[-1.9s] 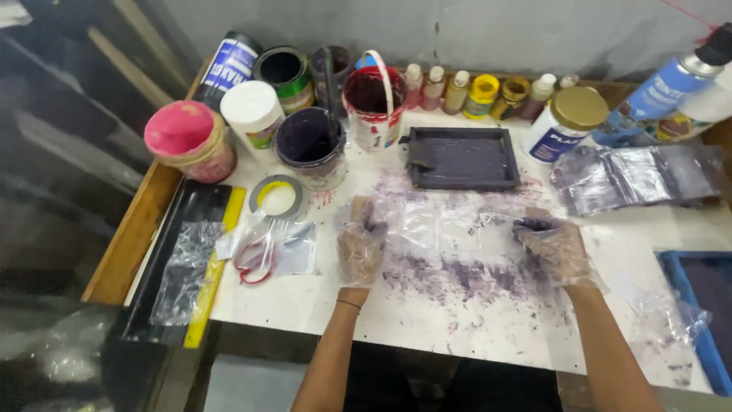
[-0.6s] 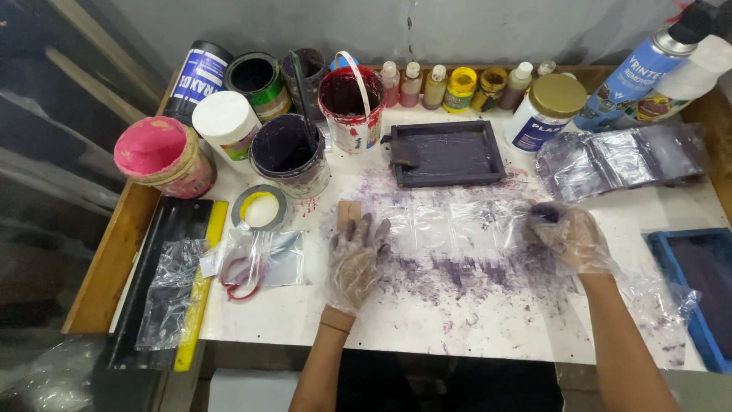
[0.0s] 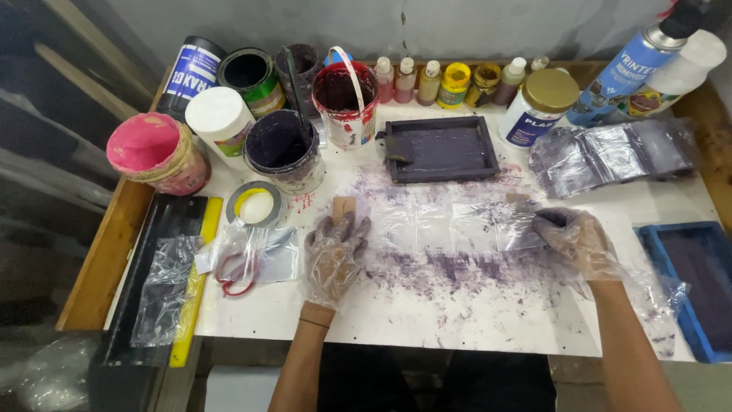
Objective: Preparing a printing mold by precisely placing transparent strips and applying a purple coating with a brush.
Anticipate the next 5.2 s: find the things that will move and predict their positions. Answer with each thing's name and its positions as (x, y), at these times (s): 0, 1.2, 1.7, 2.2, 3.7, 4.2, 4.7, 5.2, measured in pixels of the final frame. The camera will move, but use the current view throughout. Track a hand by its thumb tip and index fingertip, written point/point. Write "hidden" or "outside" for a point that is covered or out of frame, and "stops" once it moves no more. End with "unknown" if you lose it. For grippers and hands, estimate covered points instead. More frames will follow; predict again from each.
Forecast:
small dark screen-printing frame: (440, 149) (440, 149) (440, 149) (441, 151) (389, 229) (389, 232) (396, 230) (395, 228)
small ink-stained squeegee: (398, 149) (398, 149) (398, 149) (398, 149) (398, 149) (398, 149) (398, 149) (384, 181)
transparent plastic strip: (446, 228) (432, 230) (434, 231) (425, 229) (448, 231) stops
left hand: (360, 248)/(367, 219) (361, 234)/(357, 223) (369, 235)/(377, 217) (359, 232)/(352, 204) (329, 232)/(328, 213) (335, 233)/(334, 214) (364, 241)/(361, 215) (367, 242)/(365, 220)
right hand: (557, 234)/(564, 240) (509, 227)/(517, 225) (497, 226)/(501, 226) (498, 172)/(500, 159) (374, 289)/(366, 271) (370, 293)/(364, 274) (403, 203)/(394, 184) (394, 183)/(389, 180)

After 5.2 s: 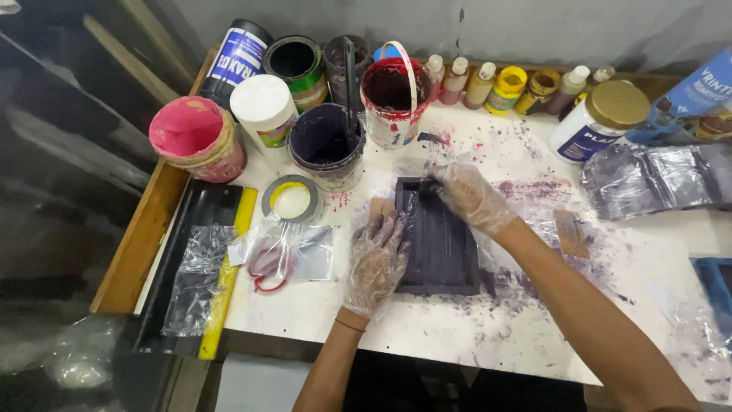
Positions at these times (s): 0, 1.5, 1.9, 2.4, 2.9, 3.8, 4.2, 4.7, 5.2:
small dark screen-printing frame: (437, 236) (438, 238) (438, 238) (434, 237) (418, 238) (484, 251) (476, 249) (486, 251) (479, 251)
small ink-stained squeegee: (432, 187) (432, 186) (475, 198) stops
left hand: (405, 247)/(403, 223) (406, 248)/(403, 221) (409, 248)/(395, 208) (403, 244)/(391, 219) (393, 243)/(378, 216) (451, 250)/(444, 244) (445, 257)/(429, 230) (478, 308)/(467, 264) (448, 307)/(461, 287)
right hand: (438, 188)/(432, 185) (441, 189)/(434, 175) (533, 240)/(528, 220) (538, 267)/(529, 242) (535, 272)/(525, 246) (533, 272)/(525, 244) (533, 267)/(525, 244) (540, 266)/(536, 240) (544, 263)/(537, 235)

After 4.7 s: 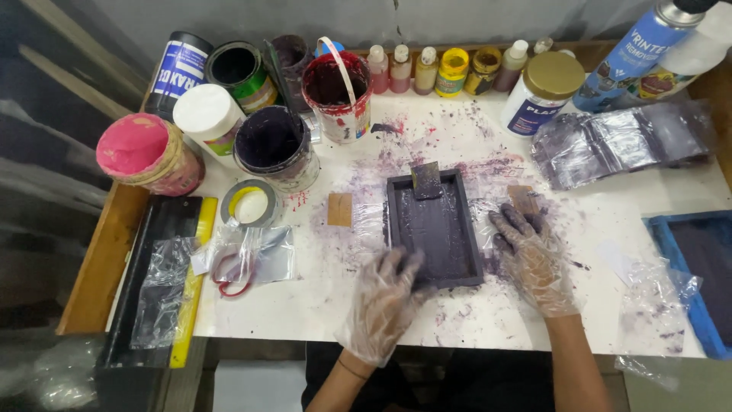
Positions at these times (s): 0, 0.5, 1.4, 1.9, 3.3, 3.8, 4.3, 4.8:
small ink-stained squeegee: (427, 181) (427, 181) (427, 181) (431, 185) (427, 246) (421, 229) (424, 197) (425, 275)
left hand: (428, 286)/(418, 245) (408, 288)/(414, 267) (414, 287)/(402, 244) (404, 284)/(413, 266) (408, 292)/(417, 270) (407, 289)/(417, 269) (407, 282)/(418, 269) (410, 289)/(417, 273)
right hand: (499, 239)/(492, 214) (500, 235)/(490, 209) (474, 192)/(476, 190) (439, 180)/(433, 165) (473, 257)/(440, 240) (455, 209)/(434, 208) (458, 189)/(434, 183) (478, 275)/(446, 259)

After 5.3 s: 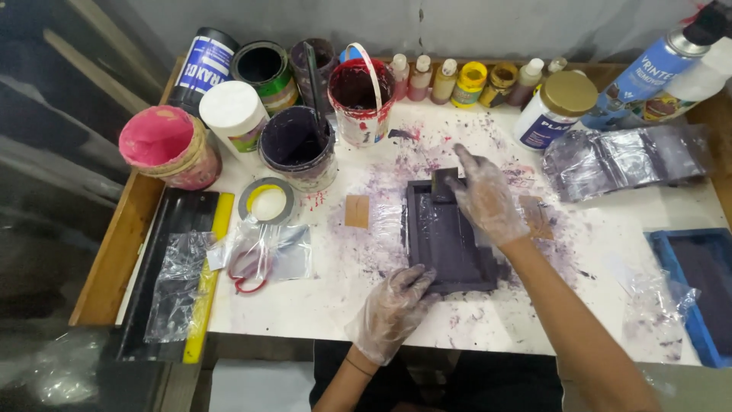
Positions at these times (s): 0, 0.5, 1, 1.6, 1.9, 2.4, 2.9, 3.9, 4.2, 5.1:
small dark screen-printing frame: (451, 236) (447, 237) (496, 224) (486, 233) stops
small ink-stained squeegee: (445, 185) (488, 173) (488, 173) (488, 173) (488, 173) (488, 173) (488, 173) (491, 188) (496, 243) (495, 200)
left hand: (425, 290)/(436, 278) (394, 244)/(396, 220) (388, 251)/(391, 222) (377, 247)/(375, 223) (372, 239)/(370, 220) (371, 237)/(366, 219) (471, 304)/(487, 282) (483, 324)/(498, 302) stops
right hand: (448, 180)/(458, 150) (474, 253)/(495, 237) (517, 240)/(530, 238) (513, 242)/(523, 242) (514, 242)/(526, 244) (508, 243)/(521, 243) (509, 216)/(511, 205) (502, 207)/(474, 195) (505, 262)/(480, 250) (504, 217)/(479, 215)

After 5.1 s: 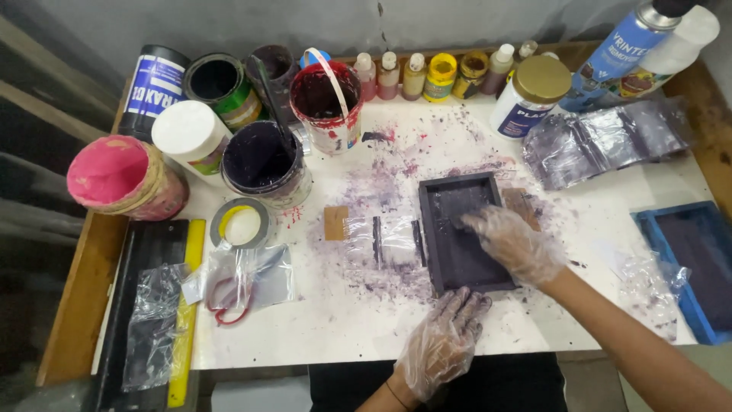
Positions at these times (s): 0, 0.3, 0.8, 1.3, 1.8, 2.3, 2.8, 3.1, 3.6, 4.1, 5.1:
small dark screen-printing frame: (467, 233) (468, 234) (471, 237) (465, 233) (468, 232) (523, 212) (465, 170) (437, 154) (438, 149) stops
small ink-stained squeegee: (467, 223) (475, 284) (456, 185) (403, 137) stops
transparent plastic strip: (396, 238) (396, 238) (396, 238) (396, 238) (397, 241) (420, 244) (421, 242) (418, 239) (419, 241) (443, 242) (620, 135)
left hand: (476, 334)/(486, 304) (470, 332)/(482, 314) (478, 335)/(489, 310) (351, 230)/(339, 202) (347, 239)/(347, 226) (344, 236)/(342, 212) (348, 240)/(345, 210) (352, 239)/(346, 207) (349, 239)/(343, 204) (376, 231)/(365, 201) (566, 142)/(559, 131)
right hand: (488, 214)/(463, 214) (486, 286)/(471, 263) (475, 175)/(454, 166) (496, 248)/(507, 229) (497, 238)/(512, 233) (560, 219)/(565, 205) (490, 144)/(485, 131) (451, 128)/(458, 119) (437, 192)/(408, 183) (516, 238)/(513, 229) (712, 92)/(705, 93)

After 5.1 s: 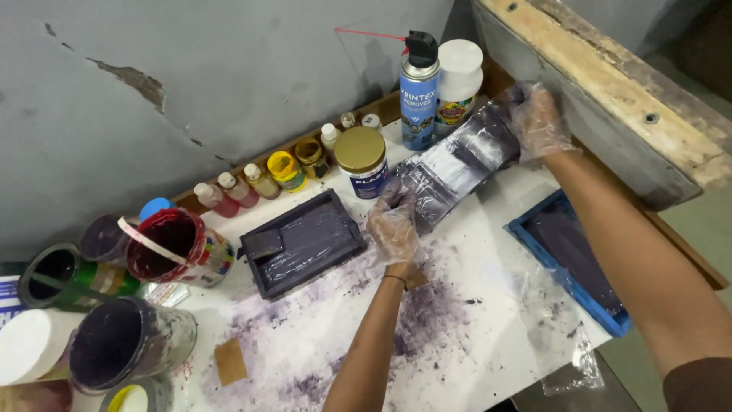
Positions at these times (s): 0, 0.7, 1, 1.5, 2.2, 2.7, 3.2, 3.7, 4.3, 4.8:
transparent plastic strip: (457, 164) (452, 170) (439, 170) (439, 170) hidden hidden hidden hidden hidden hidden
left hand: (411, 191)/(401, 184) (412, 215)/(390, 196) (399, 236)/(396, 211) (305, 362)/(284, 334) outside outside outside outside outside outside
right hand: (511, 100)/(508, 101) (539, 95)/(537, 104) (550, 101)/(544, 121) (377, 299)/(354, 285) outside outside outside outside/(139, 409) outside outside

